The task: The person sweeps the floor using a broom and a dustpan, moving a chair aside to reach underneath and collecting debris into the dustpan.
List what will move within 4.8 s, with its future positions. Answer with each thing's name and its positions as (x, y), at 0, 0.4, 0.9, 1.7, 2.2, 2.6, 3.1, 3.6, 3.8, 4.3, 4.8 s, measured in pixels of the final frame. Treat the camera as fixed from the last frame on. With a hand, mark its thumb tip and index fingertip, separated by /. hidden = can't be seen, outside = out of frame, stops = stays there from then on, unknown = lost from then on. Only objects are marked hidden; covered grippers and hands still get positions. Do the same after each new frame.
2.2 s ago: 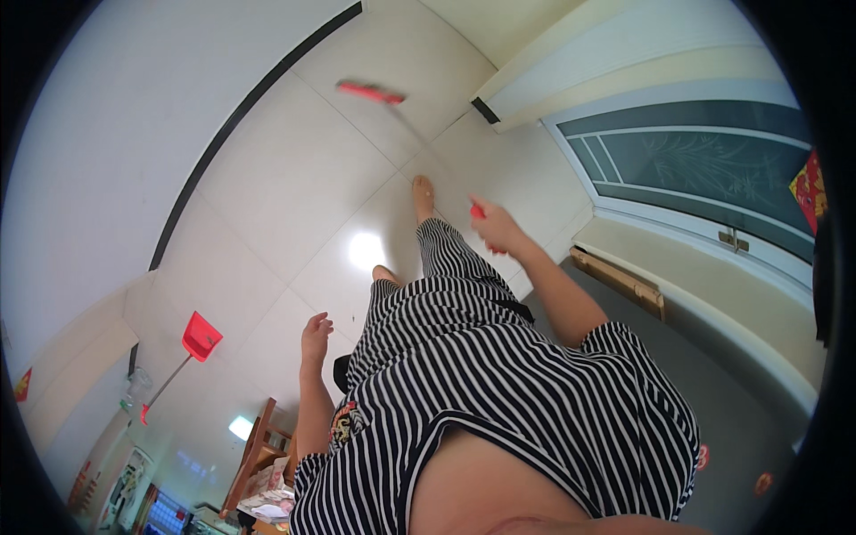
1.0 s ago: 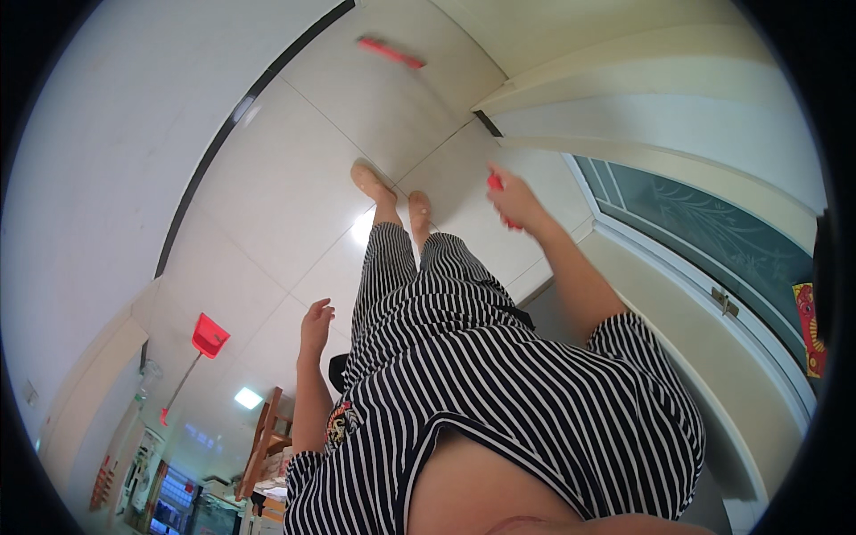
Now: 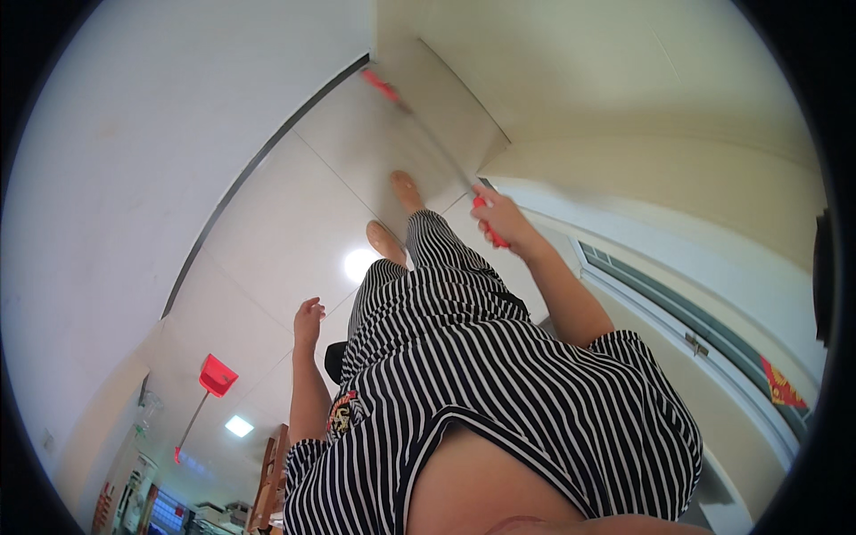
red broom with long metal handle: (433, 142) (469, 254) (554, 377) (423, 456) (457, 471) (462, 465) (369, 478) (376, 469) (359, 476) (380, 483) (398, 481)
left hand: (319, 306)/(319, 299) (355, 381)/(353, 373) (438, 433)/(435, 425) (421, 478)/(419, 471) (397, 475)/(397, 469) (395, 471)/(394, 464) (402, 468)/(404, 462) (389, 469)/(390, 462) (395, 475)/(395, 468) (407, 474)/(408, 468) (420, 468)/(420, 462)
right hand: (477, 211)/(474, 192) (468, 289)/(468, 285) (551, 403)/(551, 392) (429, 476)/(432, 458) (489, 502)/(492, 492) (466, 468)/(468, 472) (389, 486)/(390, 485) (405, 487)/(400, 469) (387, 491)/(380, 474) (406, 497)/(400, 479) (433, 496)/(429, 483)

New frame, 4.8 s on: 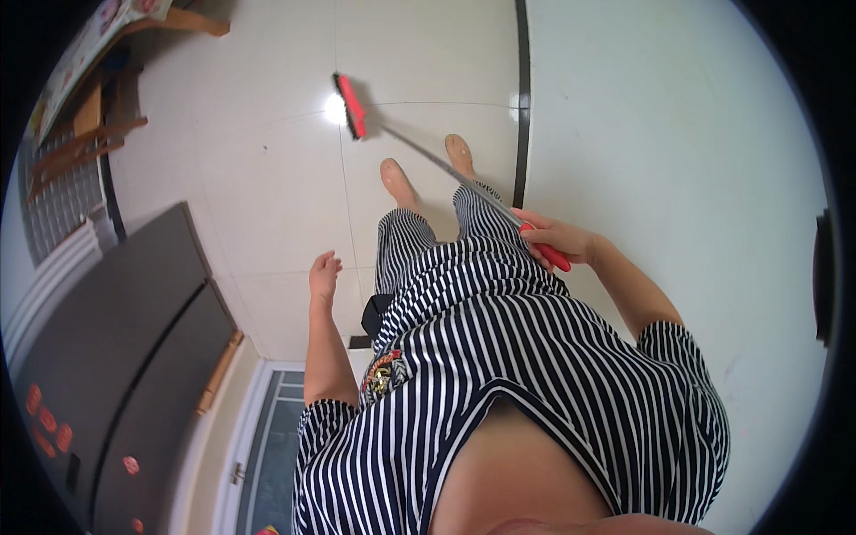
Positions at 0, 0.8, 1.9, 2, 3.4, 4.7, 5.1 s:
red broom with long metal handle: (439, 163) (464, 157) (365, 244) (370, 235) (319, 211) (260, 259) (278, 126)
left hand: (335, 255)/(337, 251) (411, 298)/(410, 291) (455, 389)/(454, 388) (454, 389)/(452, 386) (449, 352)/(451, 339) (341, 390)/(340, 385) (329, 389)/(327, 387)
right hand: (530, 231)/(516, 212) (540, 136)/(533, 135) (409, 203)/(408, 195) (418, 191)/(416, 184) (356, 152)/(355, 150) (274, 202)/(276, 200) (342, 101)/(346, 87)

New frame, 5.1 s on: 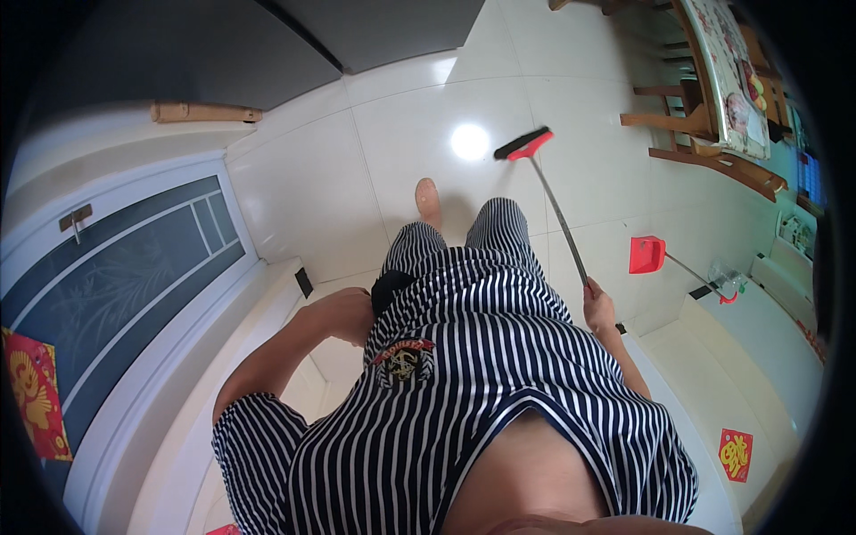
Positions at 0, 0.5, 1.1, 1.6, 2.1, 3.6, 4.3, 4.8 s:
red broom with long metal handle: (558, 211) (373, 149) (482, 123) (577, 124) (578, 119) (557, 41) outside (565, 2)
left hand: (362, 337)/(357, 332) (394, 334)/(394, 323) (401, 285)/(399, 279) (424, 236)/(428, 217) (426, 222)/(422, 205) (442, 112)/(424, 121) (448, 109)/(429, 119) (454, 103)/(433, 112)
right hand: (587, 286)/(589, 278) (452, 173)/(445, 166) (550, 172)/(544, 167) (610, 220)/(609, 211) (615, 200)/(613, 194) (620, 108)/(613, 106) (543, 11)/(541, 8) (593, 52)/(589, 53)

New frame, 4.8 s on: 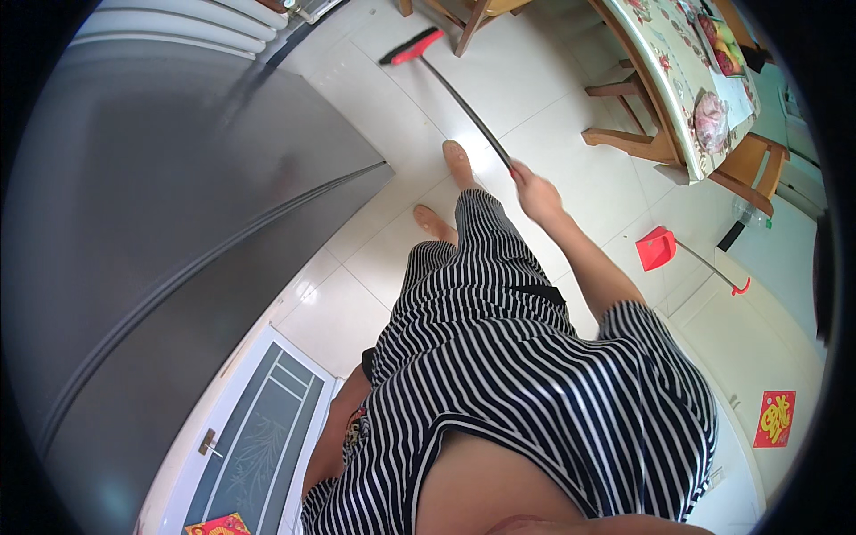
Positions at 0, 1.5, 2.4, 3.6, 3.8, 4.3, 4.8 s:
red broom with long metal handle: (463, 104) (490, 158) (582, 265) (566, 222) (535, 187) (628, 198) (622, 152)
wooden chair with slatted back: (471, 13) (471, 13) (471, 13) (471, 13) (471, 13) (471, 13) outside
left hand: (391, 371)/(385, 356) (390, 361)/(385, 346) (389, 383)/(397, 355) (376, 298)/(375, 280) (419, 251)/(415, 231) outside outside
right hand: (513, 170)/(512, 160) (523, 236)/(520, 225) (594, 359)/(597, 345) (588, 312)/(589, 305) (575, 264)/(574, 258) (640, 298)/(629, 314) (633, 251)/(624, 268)

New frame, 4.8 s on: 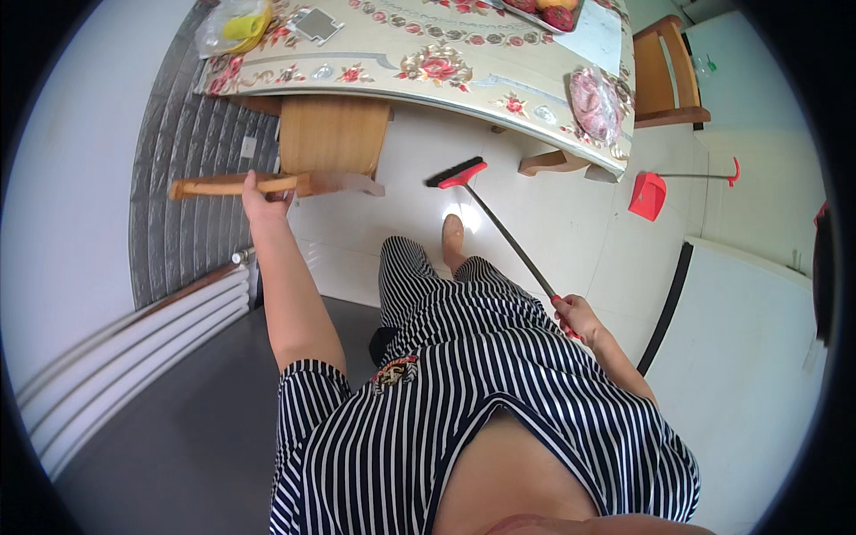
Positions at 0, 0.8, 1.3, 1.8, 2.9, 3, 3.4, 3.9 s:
red broom with long metal handle: (508, 235) (454, 178) (343, 142) (330, 161) (361, 143) (373, 150) (362, 115) (399, 179)
wooden chair with slatted back: (314, 160) (293, 213) (290, 280) (301, 291) (293, 302) (293, 301) stops
left hand: (249, 169)/(261, 175) (227, 243)/(229, 241) (239, 339)/(243, 329) (243, 355)/(251, 344) (246, 354)/(254, 348) (245, 356)/(252, 349) (247, 360)/(255, 351) (251, 364)/(259, 355)
right hand: (556, 299)/(558, 312) (501, 254)/(510, 260) (402, 172)/(416, 178) (389, 163)/(384, 158) (416, 158)/(417, 152) (435, 172)/(437, 165) (381, 129)/(388, 127) (445, 219)/(455, 212)

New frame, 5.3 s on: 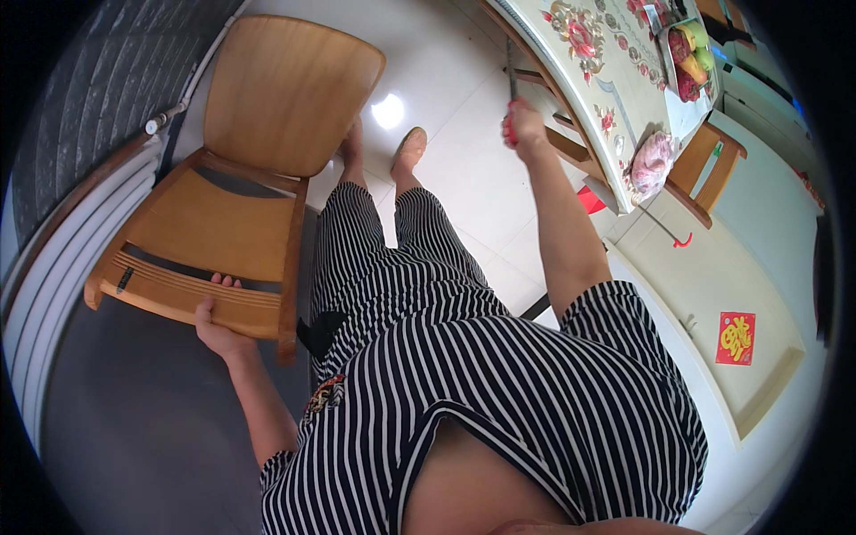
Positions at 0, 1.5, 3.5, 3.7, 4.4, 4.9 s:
red broom with long metal handle: (512, 78) (524, 179) (510, 228) (482, 212) (543, 283) (551, 279)
wooden chair with slatted back: (247, 174) (259, 78) (334, 82) stops
left hand: (208, 300)/(216, 278) (177, 152)/(192, 135) (296, 69)/(249, 3) (440, 138)/(472, 90) (388, 225)/(390, 204) (521, 200)/(520, 190)
right hand: (508, 108)/(501, 106) (520, 265)/(520, 257) (499, 298)/(500, 287) (474, 258)/(470, 257) (521, 320)/(517, 306) (532, 315)/(526, 303)

